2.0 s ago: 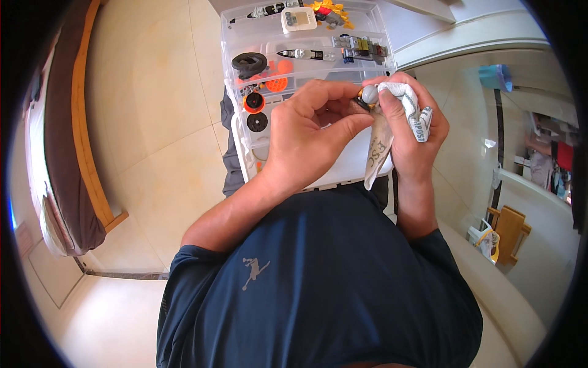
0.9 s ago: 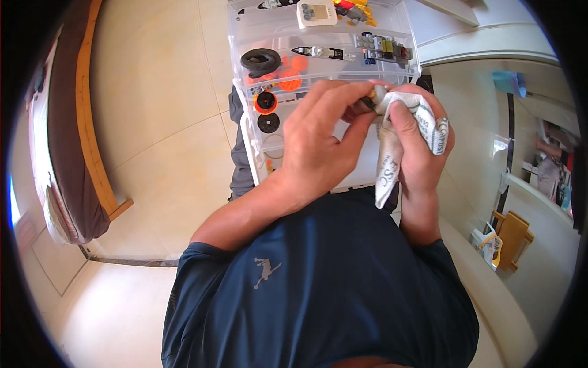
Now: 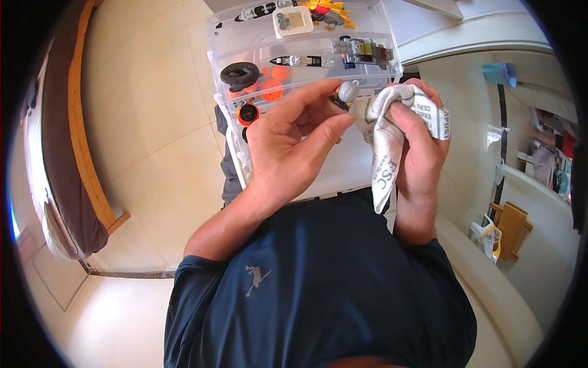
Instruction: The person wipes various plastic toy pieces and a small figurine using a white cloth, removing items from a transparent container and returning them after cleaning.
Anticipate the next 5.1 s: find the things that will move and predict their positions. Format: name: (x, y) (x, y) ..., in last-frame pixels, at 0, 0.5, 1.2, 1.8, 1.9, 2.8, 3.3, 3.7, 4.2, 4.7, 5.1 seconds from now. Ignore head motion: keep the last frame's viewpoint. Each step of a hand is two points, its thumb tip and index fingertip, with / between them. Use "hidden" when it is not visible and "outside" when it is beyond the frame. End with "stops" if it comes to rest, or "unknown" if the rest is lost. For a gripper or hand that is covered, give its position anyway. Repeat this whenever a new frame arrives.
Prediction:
small black and gold figurine with gray hair: (345, 95) (358, 114) (359, 117) (353, 115) (355, 118) (381, 133) (389, 136) (379, 130) (382, 127) (385, 124) (387, 121)
white cloth with printed text: (391, 120) (406, 126) (395, 126) (406, 131) (417, 141) (395, 137) (398, 129) (391, 114) stops
left hand: (345, 118)/(337, 83) (360, 137)/(351, 101) (365, 141)/(356, 107) (360, 136)/(346, 101) (358, 137)/(345, 103) (373, 150)/(378, 120) (370, 144)/(385, 128) (368, 155)/(382, 129) (371, 142)/(385, 123) stops
right hand: (404, 102)/(405, 79) (408, 124)/(418, 99) (393, 134)/(400, 86) (453, 149)/(440, 151) (473, 148)/(457, 137) (401, 139)/(399, 103) (395, 128)/(395, 112) (390, 128)/(392, 113) (395, 132)/(394, 116) (390, 130)/(392, 116) (408, 121)/(401, 105)

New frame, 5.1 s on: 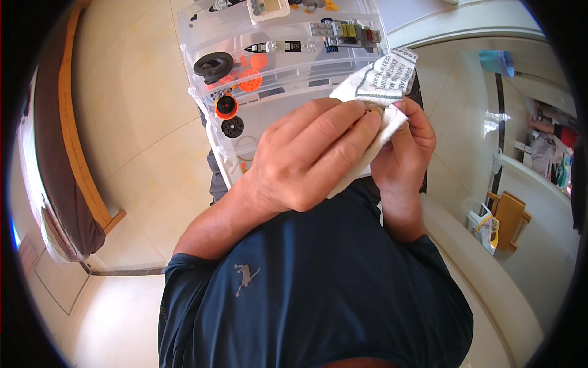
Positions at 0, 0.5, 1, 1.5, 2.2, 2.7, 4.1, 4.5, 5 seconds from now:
small black and gold figurine with gray hair: (373, 109) (371, 122) (371, 118) (376, 119) (369, 108) (373, 97) (369, 103) (371, 105) (375, 103)
left hand: (356, 130)/(374, 111) (351, 129)/(366, 99) (359, 135)/(363, 95) (371, 138)/(363, 100) (378, 130)/(355, 104) (387, 117)/(354, 97) (370, 121)/(352, 99) (357, 121)/(357, 98) (368, 126)/(360, 95)
right hand: (398, 108)/(390, 92) (384, 124)/(389, 94) (390, 118)/(391, 99) (407, 105)/(384, 85) (385, 95)/(373, 79) (386, 91)/(366, 69) (398, 84)/(374, 69) (396, 84)/(378, 73) (420, 80)/(393, 73)

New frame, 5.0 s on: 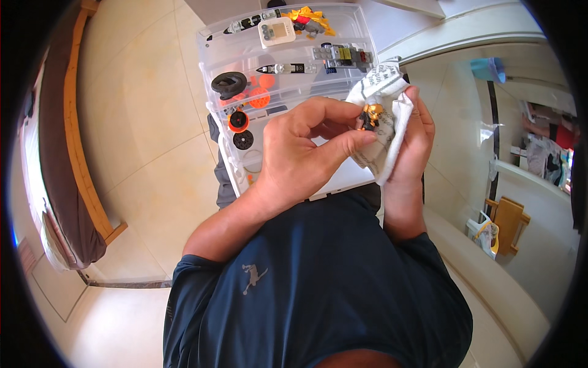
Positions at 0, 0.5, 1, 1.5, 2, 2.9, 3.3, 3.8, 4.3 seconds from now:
small black and gold figurine with gray hair: (370, 117) (369, 118) (368, 120) (367, 121) (361, 113) (378, 126) (370, 127) (374, 145) (369, 150)
white cloth with printed text: (386, 112) (366, 99) (366, 105) (371, 104) (368, 104) (378, 107) (377, 104) (376, 115) (376, 115)
left hand: (364, 137)/(356, 110) (349, 131)/(355, 118) (356, 135)/(353, 117) (356, 136)/(352, 115) (353, 131)/(350, 112) (369, 140)/(367, 121) (364, 140)/(365, 123) (356, 149)/(368, 142) (359, 156)/(364, 144)
right hand: (409, 94)/(385, 89) (366, 110)/(367, 102) (364, 109)/(366, 112) (375, 113)/(364, 106) (368, 109)/(359, 118) (394, 134)/(377, 114) (393, 123)/(375, 111) (398, 140)/(375, 126) (395, 135)/(382, 127)

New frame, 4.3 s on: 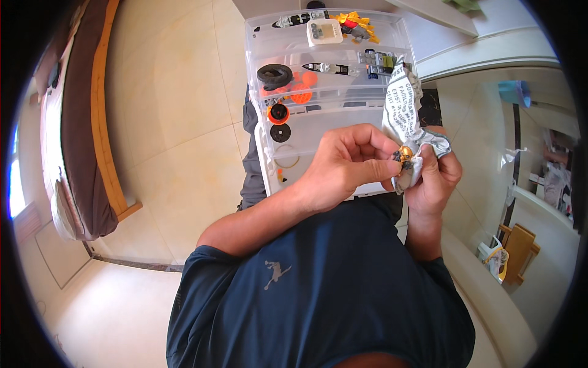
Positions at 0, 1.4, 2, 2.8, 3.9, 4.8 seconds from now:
small black and gold figurine with gray hair: (402, 156) (251, 51) (283, 54) hidden hidden (282, 62)
white cloth with printed text: (411, 124) (460, 118) (469, 119) (456, 117) (444, 121) (439, 122)
left hand: (393, 162)/(398, 151) (244, 65)/(246, 40) (264, 59)/(274, 40) (312, 59)/(311, 27) (333, 49)/(330, 18) (336, 57)/(329, 23)
right hand: (427, 145)/(415, 137) (497, 152)/(488, 128) (499, 145)/(488, 122) (484, 133)/(472, 117) (471, 129)/(459, 118) (465, 129)/(453, 118)

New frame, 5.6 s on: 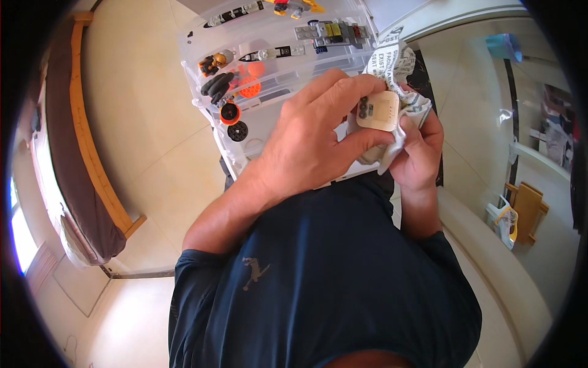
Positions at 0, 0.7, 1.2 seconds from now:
white cloth with printed text: (401, 99) (414, 96) (413, 94)
small square translucent case with gray beads: (378, 111) (397, 119) (401, 114)
left hand: (385, 138)/(383, 84) (395, 137)/(401, 91) (398, 131)/(403, 89)
right hand: (405, 114)/(394, 82) (424, 104)/(415, 91) (434, 101)/(414, 84)

